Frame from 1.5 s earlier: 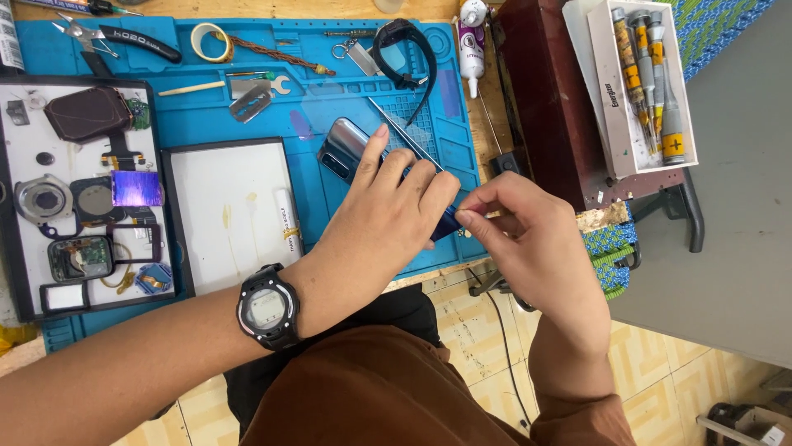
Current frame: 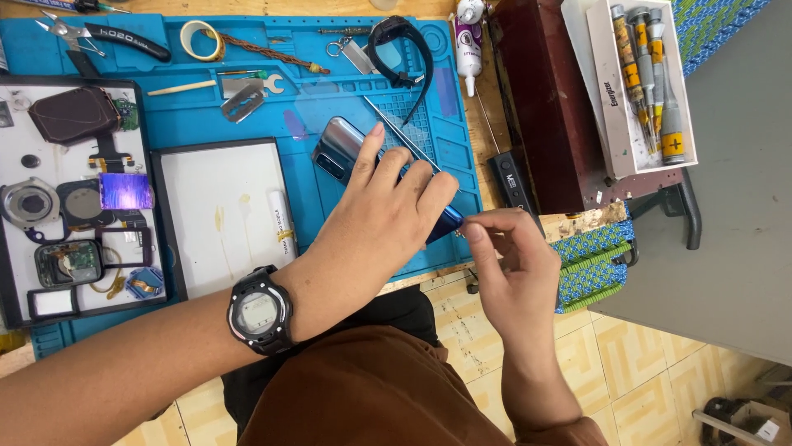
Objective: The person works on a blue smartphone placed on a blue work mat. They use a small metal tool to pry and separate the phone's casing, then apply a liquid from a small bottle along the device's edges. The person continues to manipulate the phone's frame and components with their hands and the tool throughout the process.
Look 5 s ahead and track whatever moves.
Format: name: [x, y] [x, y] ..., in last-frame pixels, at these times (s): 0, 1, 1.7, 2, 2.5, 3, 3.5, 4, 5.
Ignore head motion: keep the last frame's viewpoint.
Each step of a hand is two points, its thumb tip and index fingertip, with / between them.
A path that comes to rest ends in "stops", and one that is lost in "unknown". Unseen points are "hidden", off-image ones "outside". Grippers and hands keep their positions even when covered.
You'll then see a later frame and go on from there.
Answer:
blue smartphone: [386, 178] [386, 176] [386, 176] [376, 171] [364, 170] stops
small needle-tip squeeze bottle: [384, 1] [384, 1] [384, 1] [384, 1] [384, 1] outside [480, 269] [482, 264] outside
small thin pry tool: [462, 227] [461, 225] [460, 224] [454, 206] stops
left hand: [420, 207]/[435, 193] [416, 189]/[435, 191] [412, 187]/[434, 192] [399, 178]/[421, 183] [390, 215]/[414, 173] [375, 197]/[419, 179] [399, 172]/[423, 174] [400, 174]/[423, 178] [385, 174]/[414, 177]
right hand: [469, 229]/[469, 223] [464, 233]/[461, 234] [462, 233]/[461, 236] [456, 216]/[457, 228] outside outside [464, 278]/[475, 248] [466, 268]/[477, 239] [481, 89]/[475, 94]

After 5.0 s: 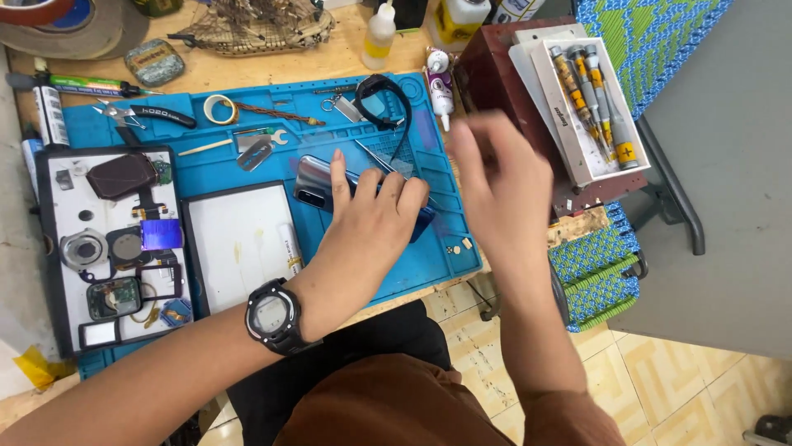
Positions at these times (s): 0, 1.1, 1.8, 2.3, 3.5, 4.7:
left hand: [382, 203]/[406, 202] [394, 194]/[409, 204] [392, 194]/[409, 205] [392, 198]/[409, 204] [391, 198]/[410, 203] [396, 193]/[408, 210]
right hand: [449, 127]/[446, 131] [440, 226]/[439, 223] [438, 227]/[438, 225] [439, 224]/[437, 226] [437, 227]/[437, 233] [428, 237]/[428, 247]

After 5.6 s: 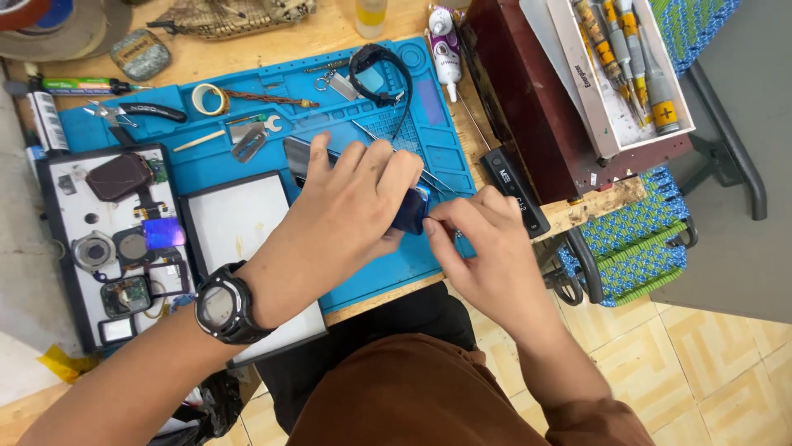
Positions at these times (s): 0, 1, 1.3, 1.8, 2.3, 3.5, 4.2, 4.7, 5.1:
blue smartphone: [359, 185] [384, 173] [388, 183] [394, 184] [401, 190] [390, 204] [397, 199] [407, 205] [408, 206]
small thin pry tool: [427, 217] [442, 200] [443, 198] [448, 200] [454, 203] hidden hidden hidden hidden
left hand: [395, 222]/[400, 185] [426, 201]/[411, 182] [428, 199]/[414, 184] [431, 206]/[412, 193] [435, 211]/[419, 206] [409, 220]/[392, 224] [428, 235]/[398, 218] [430, 221]/[402, 221] [429, 223]/[400, 227]
right hand: [431, 225]/[437, 233] [441, 202]/[444, 207] [441, 202]/[443, 208] [449, 206]/[447, 207] [450, 212]/[451, 207] [428, 229]/[428, 223] [432, 235]/[424, 225] [425, 229]/[423, 224] [425, 230]/[422, 225]

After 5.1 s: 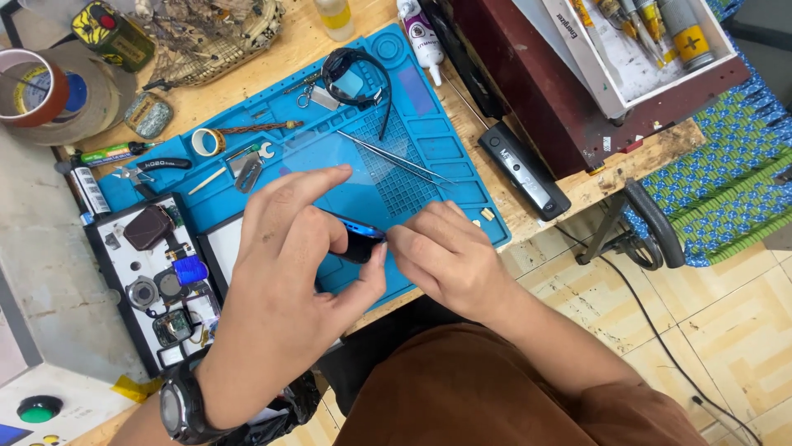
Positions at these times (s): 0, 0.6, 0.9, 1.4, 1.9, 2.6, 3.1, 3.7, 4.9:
blue smartphone: [346, 233] [347, 220] [286, 209] [259, 224] [255, 228] [238, 237] [247, 234] [243, 247] [320, 223]
small needle-tip squeeze bottle: [333, 14] [333, 14] [333, 14] [324, 7] [337, 1] [390, 304] [384, 252] [445, 137] [416, 121]
small thin pry tool: hidden hidden hidden [251, 249] [251, 249] [251, 249] [251, 249] [251, 249] [335, 242]
left hand: [377, 244]/[336, 258] [382, 235]/[336, 241] [331, 201]/[269, 216] [252, 166]/[186, 187] [262, 174]/[196, 192] [255, 192]/[189, 208] [268, 200]/[207, 209] [268, 216]/[200, 235] [351, 231]/[295, 203]
right hand: [391, 244]/[391, 238] [393, 239]/[392, 234] [354, 222]/[365, 203] [293, 28]/outside [307, 24]/outside [335, 330]/[329, 300] [328, 269]/[332, 263] [420, 152]/[420, 116] [396, 230]/[396, 232]

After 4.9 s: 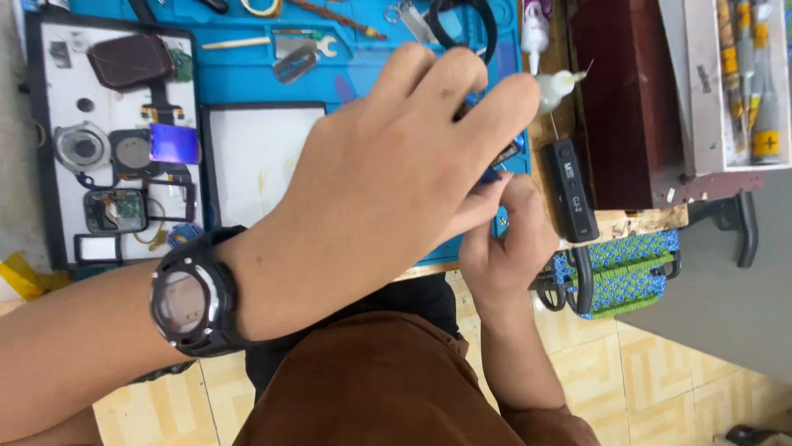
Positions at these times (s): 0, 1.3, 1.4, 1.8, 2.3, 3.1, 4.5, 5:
blue smartphone: [476, 142] [486, 139] [485, 138] [487, 140] [462, 140] [435, 127] [422, 101] [413, 98]
small thin pry tool: [501, 171] hidden hidden [502, 170] [488, 173] [461, 178] [436, 176] [427, 170]
left hand: [483, 169]/[498, 104] [478, 177]/[513, 101] [474, 174]/[511, 102] [472, 179]/[498, 99] [469, 174]/[447, 141] [447, 158]/[412, 127] [445, 106]/[410, 116] [399, 164]/[413, 102]
right hand: [494, 190]/[492, 191] [482, 206]/[483, 212] [480, 208]/[482, 213] [475, 206]/[479, 198] [453, 197]/[455, 196] [445, 194]/[452, 190] [442, 183]/[444, 183] [437, 161]/[441, 168]

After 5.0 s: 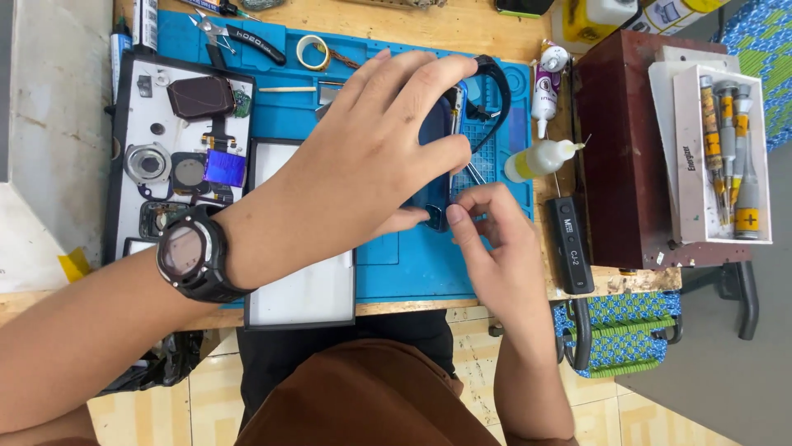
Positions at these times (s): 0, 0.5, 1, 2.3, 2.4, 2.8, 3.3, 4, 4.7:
blue smartphone: [439, 155] [432, 151] [431, 152] [426, 151] stops
small needle-tip squeeze bottle: [537, 160] [537, 160] [537, 160] [537, 160] [538, 163] [573, 205] [465, 283] [558, 160] [540, 153]
left hand: [421, 208]/[440, 159] [425, 190]/[433, 154] [426, 180]/[446, 155] [426, 194]/[426, 147] stops
right hand: [454, 208]/[457, 214] [443, 210]/[447, 220] [447, 213]/[453, 224] [554, 159]/[626, 133] [538, 155]/[599, 130] [543, 200]/[578, 187] [450, 272]/[457, 272] [547, 168]/[575, 141] [539, 197]/[563, 184]

